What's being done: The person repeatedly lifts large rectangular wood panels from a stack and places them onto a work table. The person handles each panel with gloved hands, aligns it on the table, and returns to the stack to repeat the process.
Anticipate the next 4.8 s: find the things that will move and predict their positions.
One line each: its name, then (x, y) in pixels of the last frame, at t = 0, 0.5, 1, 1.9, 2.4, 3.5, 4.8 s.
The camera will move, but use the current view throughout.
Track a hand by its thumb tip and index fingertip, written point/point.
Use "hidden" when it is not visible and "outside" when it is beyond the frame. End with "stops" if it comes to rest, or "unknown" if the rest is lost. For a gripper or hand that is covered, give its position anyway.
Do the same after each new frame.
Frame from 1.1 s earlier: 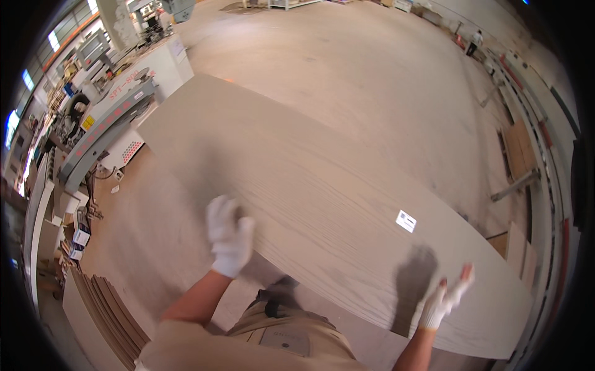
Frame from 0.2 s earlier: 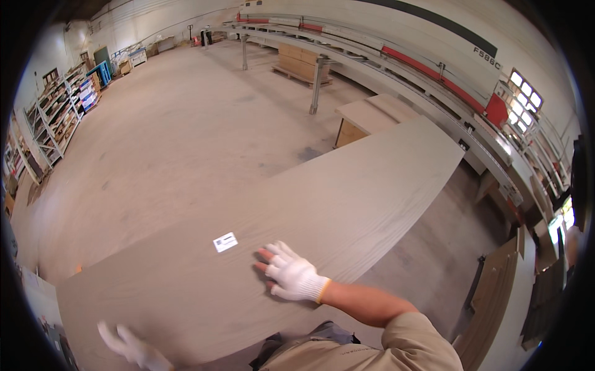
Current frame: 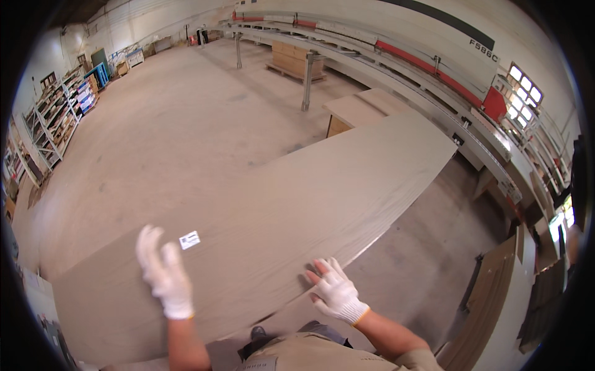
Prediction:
long grey wood-grain panel: (256, 232) outside stops
left hand: (167, 247)/(157, 232) (415, 247)/(409, 234) (440, 216)/(436, 208) (495, 206)/(496, 201) (507, 193)/(507, 190) (507, 197)/(503, 194) (532, 216)/(531, 218)
right hand: (314, 295)/(310, 272) (406, 325)/(411, 318) (432, 274)/(433, 265) (490, 245)/(488, 243) (503, 241)/(501, 242) (522, 247)/(524, 249) (518, 248)/(518, 253)

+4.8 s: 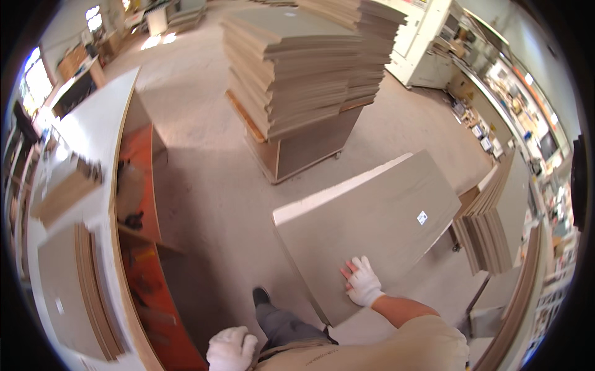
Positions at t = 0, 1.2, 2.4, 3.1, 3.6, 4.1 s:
left hand: (254, 339)/(246, 331) (265, 45)/(277, 35) (259, 47)/(267, 41) (262, 44)/(268, 40) stops
right hand: (349, 283)/(345, 271) (364, 45)/(364, 41) (359, 33)/(361, 32) (359, 23)/(365, 21) (356, 18)/(364, 14) (360, 8)/(366, 5)

